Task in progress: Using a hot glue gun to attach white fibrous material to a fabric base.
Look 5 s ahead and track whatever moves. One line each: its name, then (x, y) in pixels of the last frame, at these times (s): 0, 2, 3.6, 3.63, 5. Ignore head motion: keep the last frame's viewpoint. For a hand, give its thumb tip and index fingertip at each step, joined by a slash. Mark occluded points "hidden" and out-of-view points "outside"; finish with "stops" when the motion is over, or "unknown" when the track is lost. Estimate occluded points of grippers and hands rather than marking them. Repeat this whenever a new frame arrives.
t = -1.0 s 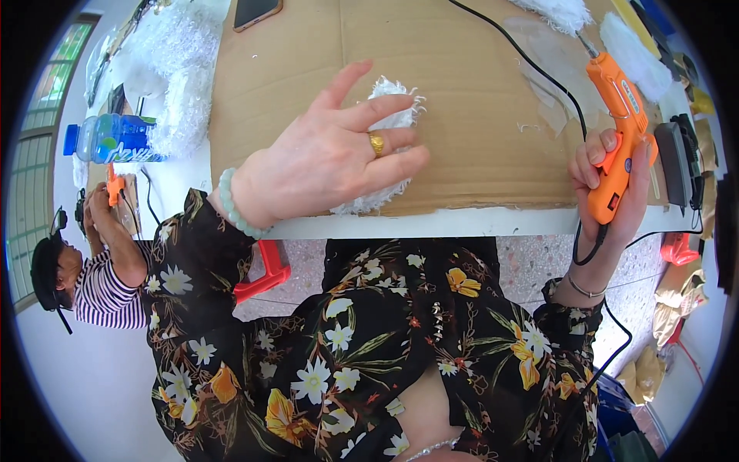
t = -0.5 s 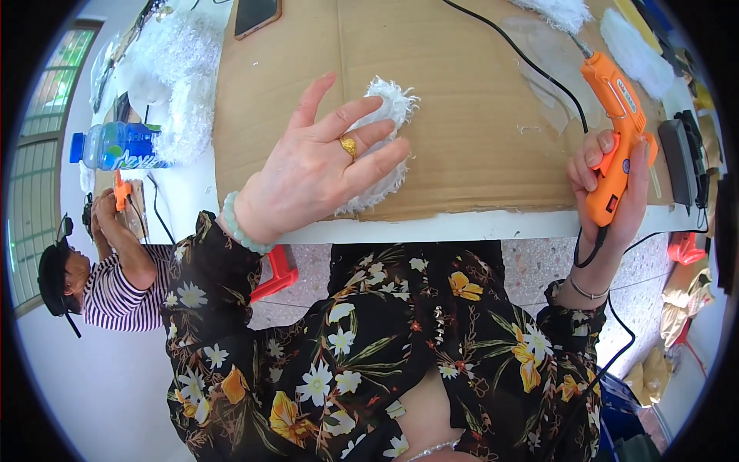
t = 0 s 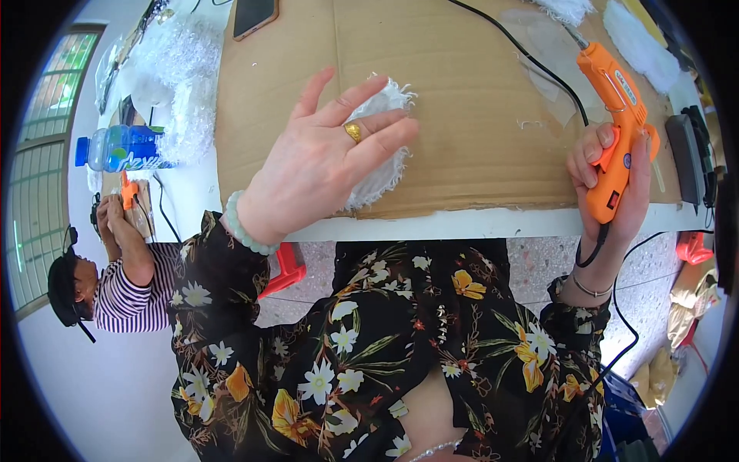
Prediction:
orange hot glue gun: (625, 113) (621, 109) (408, 101) (403, 101) (396, 99)
white fuzzy fabric piece: (380, 142) (348, 119) (340, 128) (340, 128) (353, 126)
left hand: (356, 141)/(405, 123) (385, 200)/(398, 136) (283, 147)/(274, 125) (287, 143)/(278, 117) (303, 111)/(307, 78)
right hand: (642, 131)/(607, 142) (640, 130)/(604, 139) (427, 117)/(421, 124) (420, 120)/(415, 123) (397, 129)/(421, 137)

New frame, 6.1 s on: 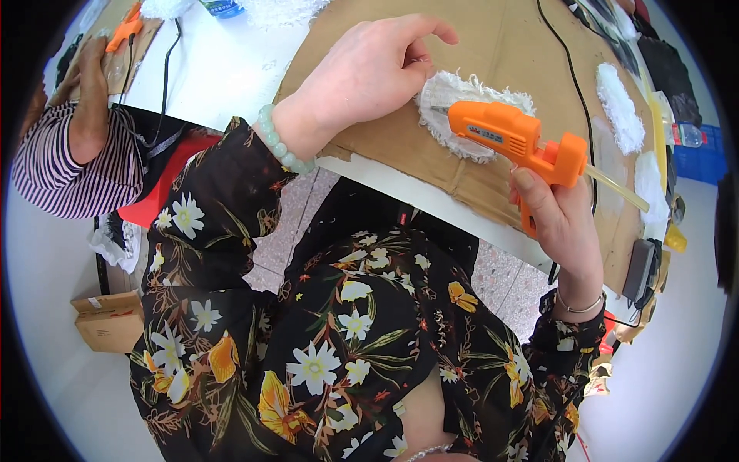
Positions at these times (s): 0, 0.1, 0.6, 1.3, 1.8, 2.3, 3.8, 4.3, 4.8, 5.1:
orange hot glue gun: (521, 141) (522, 136) (522, 138) (527, 115) (529, 133) (523, 146) (588, 165) (585, 166) (590, 169) (579, 177)
white fuzzy fabric piece: (468, 117) (468, 117) (472, 116) (469, 117) (468, 118) (472, 117) (474, 108) (480, 116) (493, 119) (491, 119)
right hand: (517, 170)/(515, 175) (517, 168)/(515, 173) (520, 172)/(518, 164) (519, 142)/(519, 151) (523, 160)/(519, 166) (518, 181)/(519, 167) (587, 193)/(564, 168) (588, 192)/(565, 170) (587, 193)/(566, 182) (575, 206)/(560, 189)

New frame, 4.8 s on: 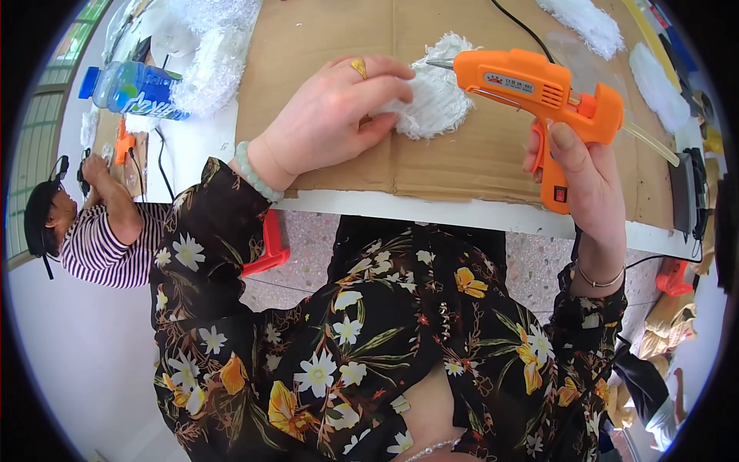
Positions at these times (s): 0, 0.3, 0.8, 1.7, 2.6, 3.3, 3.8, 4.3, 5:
orange hot glue gun: (547, 91) (542, 107) (536, 125) (533, 117) (492, 127) (513, 133) (510, 133) (527, 135) (528, 130)
left hand: (388, 116)/(403, 101) (391, 104)/(405, 81) (370, 127)/(372, 115) (390, 125)/(408, 121) (382, 127)/(394, 120) (396, 144)/(414, 120) (403, 135)/(410, 120) (408, 124)/(415, 114) (414, 140)/(423, 114)
right hand: (551, 122)/(532, 120) (547, 143)/(532, 130) (544, 161)/(532, 141) (536, 151)/(531, 144) (497, 162)/(496, 147) (516, 171)/(516, 156) (519, 170)/(518, 150) (536, 172)/(535, 150) (536, 167)/(533, 148)

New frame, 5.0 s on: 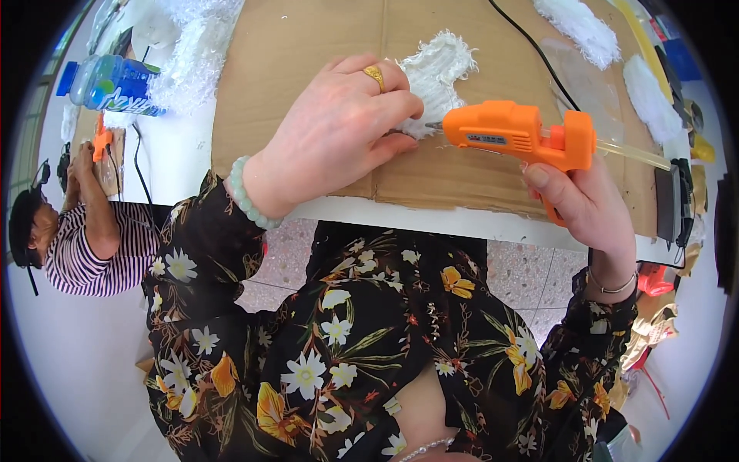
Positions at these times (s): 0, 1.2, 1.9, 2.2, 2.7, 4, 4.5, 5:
orange hot glue gun: (521, 133) (507, 125) (471, 123) (482, 128) (497, 129) (518, 125) (541, 114) (536, 112)
white fuzzy fabric piece: (424, 83) (420, 80) (411, 92) (413, 95) (429, 98) (428, 94) (415, 87) (418, 84)
left hand: (400, 139)/(412, 112) (376, 128)/(402, 122) (353, 149)/(369, 138) (361, 129)/(365, 123) (379, 118)/(366, 119) (388, 119)/(391, 112) (387, 143)/(405, 135) (379, 115)/(391, 109)
right hand: (528, 171)/(524, 151) (514, 161)/(510, 135) (478, 157)/(479, 141) (488, 164)/(490, 146) (504, 166)/(502, 137) (525, 163)/(518, 144) (556, 142)/(535, 133) (549, 142)/(527, 127)

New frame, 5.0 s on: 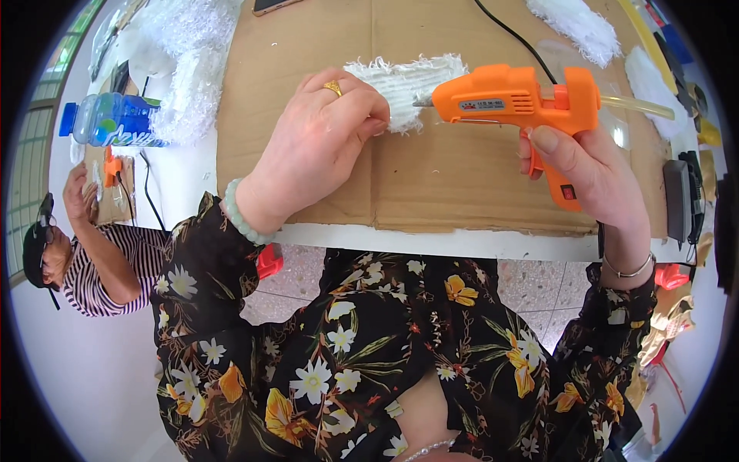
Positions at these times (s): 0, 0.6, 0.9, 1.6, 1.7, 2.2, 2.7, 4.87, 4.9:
orange hot glue gun: (522, 102) (482, 118) (468, 117) (446, 117) (448, 119) (452, 115) (456, 115) (495, 84) (493, 86)
white fuzzy fabric piece: (402, 91) (399, 104) (401, 105) (393, 108) (393, 108) (390, 106) (392, 105) (377, 92) (377, 92)
left hand: (368, 126)/(379, 119) (360, 142)/(368, 138) (364, 147)/(368, 146) (343, 141)/(350, 138) (341, 139)/(348, 136) (342, 138)/(347, 135) (346, 137)/(352, 134) (347, 118)/(348, 115) (347, 119)/(348, 116)
right hand: (537, 131)/(516, 119) (492, 155)/(495, 140) (476, 155)/(483, 144) (451, 160)/(459, 132) (450, 162)/(459, 134) (459, 158)/(464, 128) (464, 158)/(466, 127) (510, 100)/(496, 105) (506, 104)/(494, 107)

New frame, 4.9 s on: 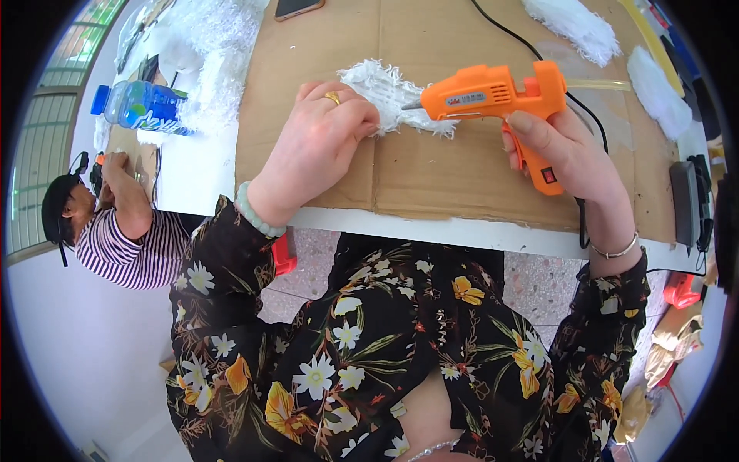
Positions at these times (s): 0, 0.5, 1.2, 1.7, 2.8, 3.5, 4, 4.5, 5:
orange hot glue gun: (500, 97) (485, 116) (487, 135) (488, 142) (494, 148) (464, 150) (455, 138) (537, 109) (590, 120)
white fuzzy fabric piece: (393, 99) (408, 126) (410, 139) (410, 138) (418, 135) (407, 144) (409, 142) (406, 136) (394, 109)
left hand: (364, 123)/(365, 121) (371, 160)/(369, 159) (369, 176)/(366, 175) (370, 179)/(368, 177) (382, 175)/(384, 167) (360, 179)/(360, 185) (361, 179)/(360, 185) (368, 154)/(365, 146) (353, 107)/(356, 85)
right hand: (511, 114)/(501, 117) (494, 141)/(494, 139) (498, 175)/(490, 141) (506, 189)/(503, 157) (510, 198)/(502, 149) (479, 195)/(480, 154) (466, 191)/(470, 149) (551, 146)/(538, 121) (608, 141)/(581, 153)

